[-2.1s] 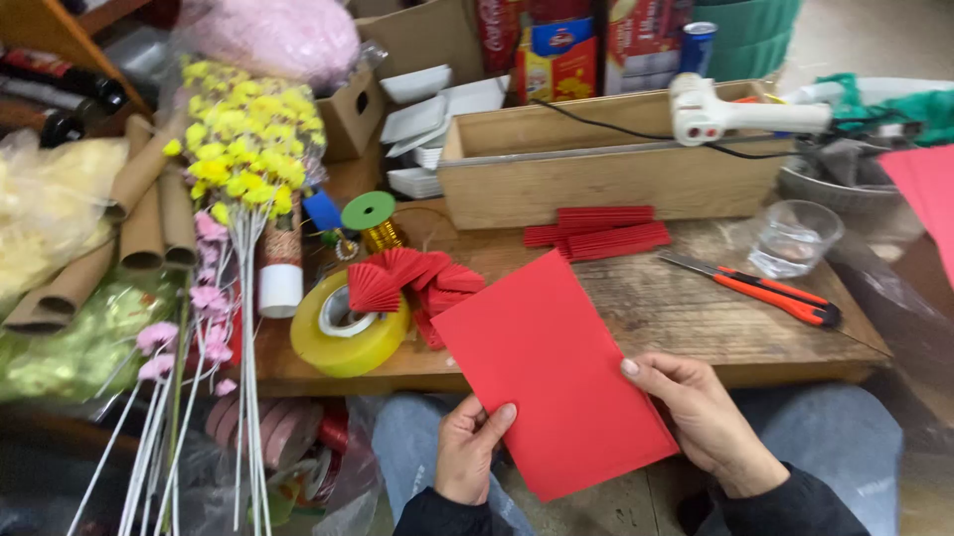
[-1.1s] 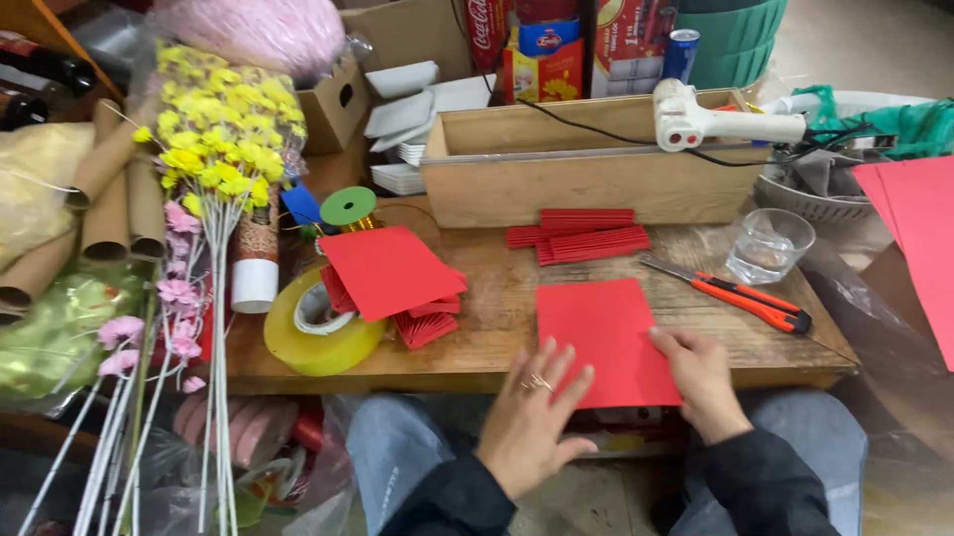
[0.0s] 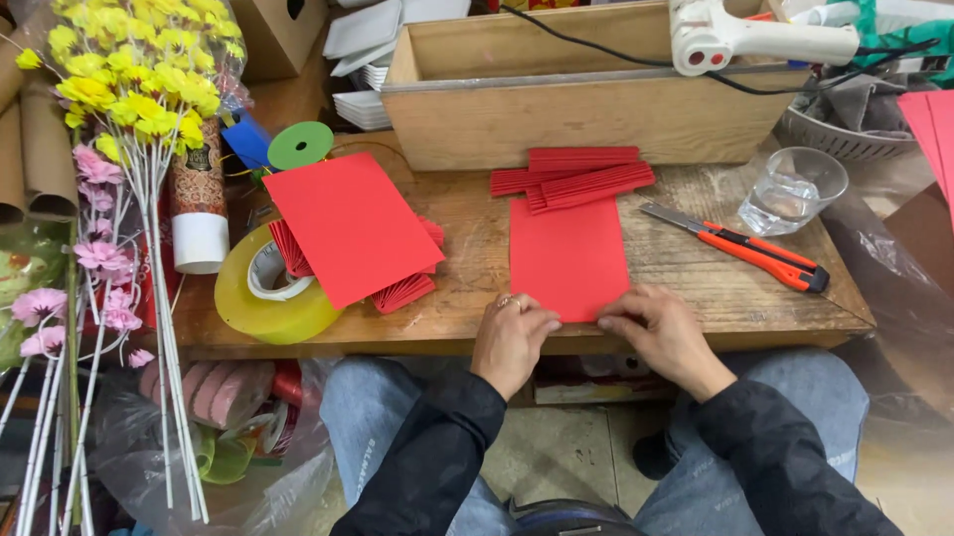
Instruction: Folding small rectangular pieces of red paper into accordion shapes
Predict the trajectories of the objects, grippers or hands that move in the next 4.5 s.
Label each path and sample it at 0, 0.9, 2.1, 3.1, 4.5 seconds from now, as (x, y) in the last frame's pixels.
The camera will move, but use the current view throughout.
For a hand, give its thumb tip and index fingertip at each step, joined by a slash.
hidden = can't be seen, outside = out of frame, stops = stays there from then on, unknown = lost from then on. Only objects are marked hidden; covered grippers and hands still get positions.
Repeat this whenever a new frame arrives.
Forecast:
red paper sheet with folded edge: (568, 258) (572, 257) (572, 260) (583, 263) (508, 261)
left hand: (560, 325)/(558, 321) (616, 389)/(592, 318) (595, 391)/(589, 318) (538, 378)/(514, 307) (490, 321)/(489, 298)
right hand: (600, 323)/(599, 315) (627, 321)/(620, 298) (598, 363)/(604, 315) (609, 371)/(628, 317) (623, 215)/(615, 218)

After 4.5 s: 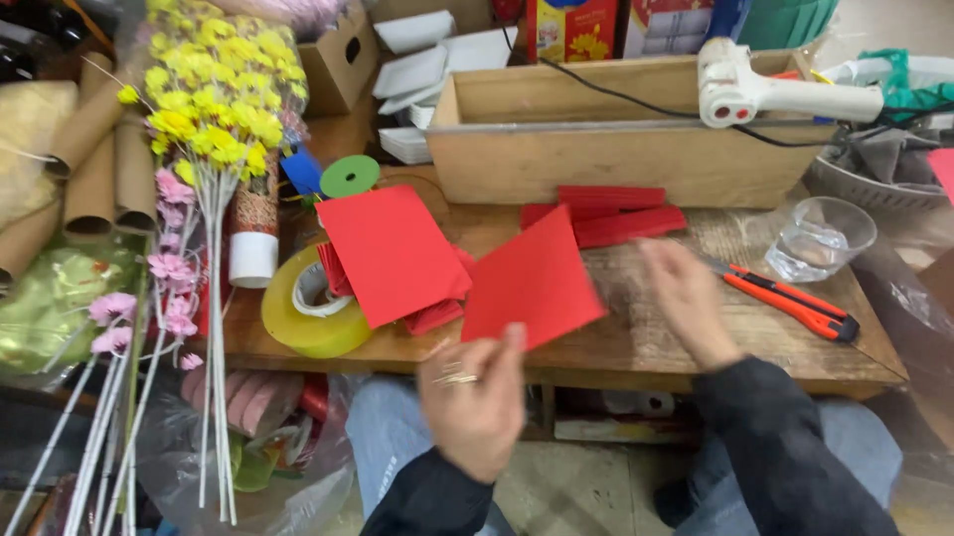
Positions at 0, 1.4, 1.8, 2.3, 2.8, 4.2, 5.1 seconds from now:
red paper sheet with folded edge: (532, 286) (595, 290) stops
left hand: (512, 340)/(513, 318) (574, 352)/(577, 343) (576, 350)/(571, 353) (575, 351)/(577, 343) (596, 367)/(589, 330) (622, 404)/(598, 339) (594, 423)/(592, 336)
right hand: (645, 250)/(637, 252) (627, 354)/(618, 348) (622, 356)/(622, 350) (622, 338)/(623, 330) (623, 340)/(618, 316) (660, 366)/(653, 339) (635, 370)/(629, 339)

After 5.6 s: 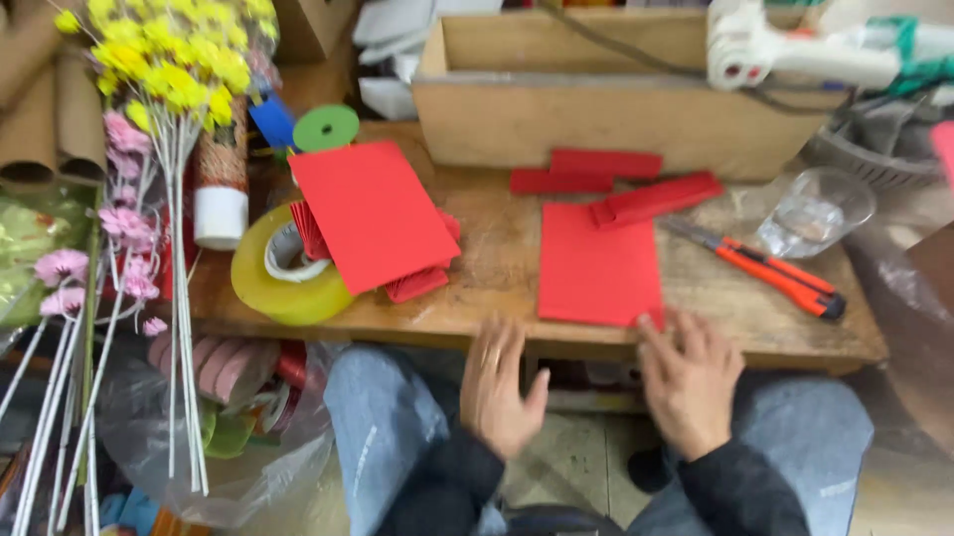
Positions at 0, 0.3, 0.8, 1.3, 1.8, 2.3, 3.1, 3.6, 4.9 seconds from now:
red paper sheet with folded edge: (599, 265) (565, 285) (569, 291) (583, 281) (579, 271) (581, 267) (584, 268) (585, 274) (587, 277)
left hand: (544, 373)/(521, 325) (546, 327)/(560, 344) (528, 350)/(552, 310) (564, 345)/(568, 329) (556, 317)/(562, 311) (557, 320)/(563, 312) (560, 326)/(566, 323) (562, 332)/(563, 334) (540, 386)/(509, 354)
right hand: (644, 349)/(643, 319) (604, 380)/(590, 354) (667, 371)/(681, 339) (627, 341)/(622, 330) (619, 317)/(620, 310) (622, 315)/(625, 306) (577, 348)/(576, 315) (631, 353)/(626, 318) (645, 358)/(641, 325)

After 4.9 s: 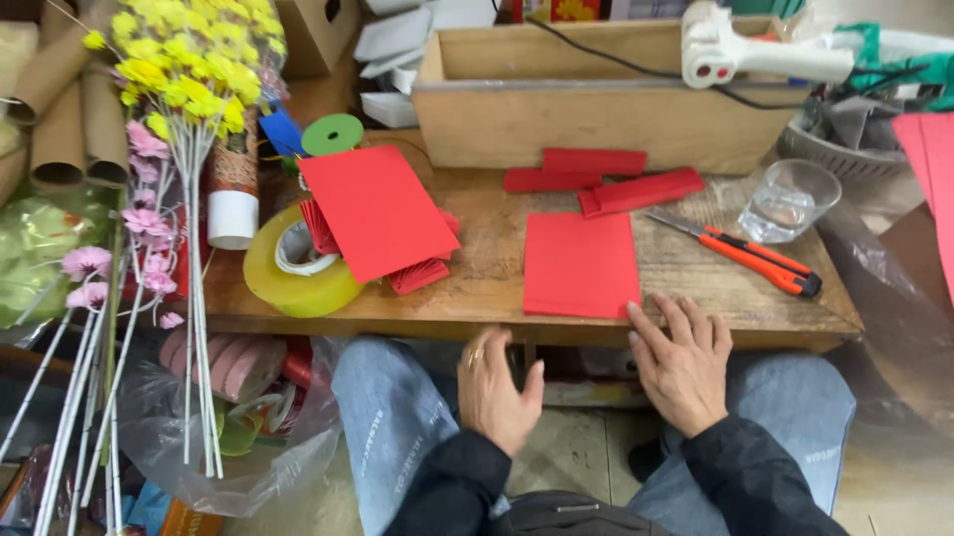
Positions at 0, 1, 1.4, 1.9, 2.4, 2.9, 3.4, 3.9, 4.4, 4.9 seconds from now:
red paper sheet with folded edge: (580, 265) (569, 294) (577, 292) (553, 303) (581, 273) (573, 256) stops
left hand: (538, 366)/(508, 337) (565, 353)/(561, 337) (515, 330)/(547, 313) (549, 335)/(555, 343) (562, 327)/(580, 297) (547, 308)/(563, 306) (558, 299)/(562, 291) (559, 303)/(565, 294) (583, 338)/(562, 286) (575, 342)/(558, 287)
right hand: (636, 339)/(631, 307) (623, 355)/(618, 364) (628, 355)/(621, 365) (619, 357)/(618, 338) (625, 322)/(620, 308) (615, 304)/(613, 300) (613, 285)/(613, 279) (611, 294)/(614, 287) (587, 312)/(580, 289) (620, 322)/(613, 296)

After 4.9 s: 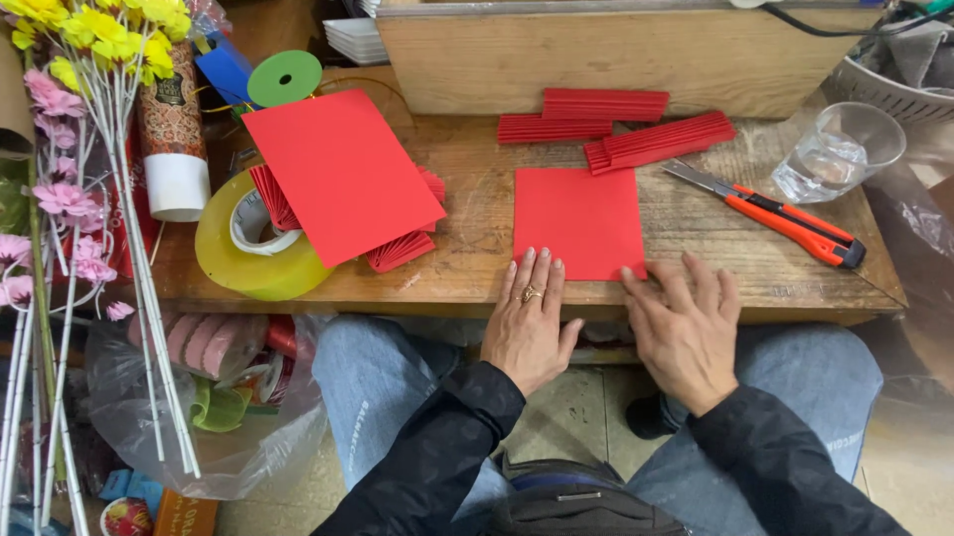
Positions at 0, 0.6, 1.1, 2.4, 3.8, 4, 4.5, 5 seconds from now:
red paper sheet with folded edge: (577, 223) (581, 224) (578, 224) (586, 250) (587, 232) (589, 232) (589, 234) (570, 228)
left hand: (578, 325)/(560, 264) (624, 366)/(614, 273) (542, 337)/(518, 260) (589, 310)/(596, 299) (564, 286)/(569, 278) (563, 286)/(568, 280) (596, 317)/(590, 290) (586, 333)/(569, 277)
right hand: (630, 304)/(623, 274) (634, 303)/(631, 277) (647, 297)/(640, 270) (631, 316)/(621, 303) (615, 295)/(603, 278) (574, 308)/(576, 280) (651, 304)/(650, 278) (651, 305)/(650, 282)

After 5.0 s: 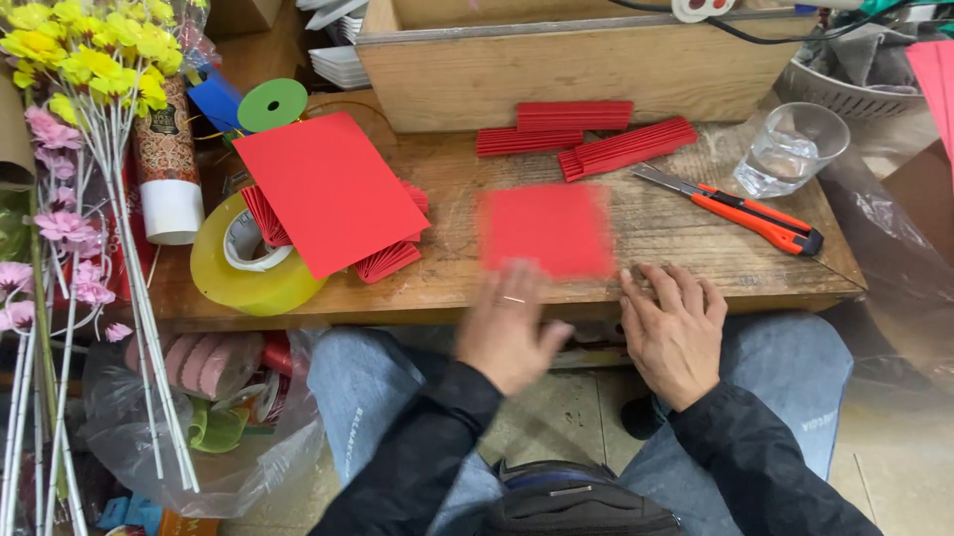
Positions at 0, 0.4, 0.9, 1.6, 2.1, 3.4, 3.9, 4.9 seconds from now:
red paper sheet with folded edge: (544, 231) (537, 242) (579, 232) (565, 253) (552, 253) (543, 239) (548, 241) (546, 247)
left hand: (565, 329)/(546, 277) (563, 346)/(536, 285) (518, 337)/(497, 277) (536, 311)/(527, 261) (524, 309)/(535, 284) (524, 289)/(531, 276) (526, 288)/(532, 286) (553, 346)/(525, 280)
right hand: (624, 299)/(622, 277) (579, 311)/(572, 278) (607, 310)/(601, 272) (618, 326)/(613, 300) (619, 295)/(611, 285) (591, 269)/(590, 261) (540, 309)/(539, 279) (602, 306)/(597, 280)

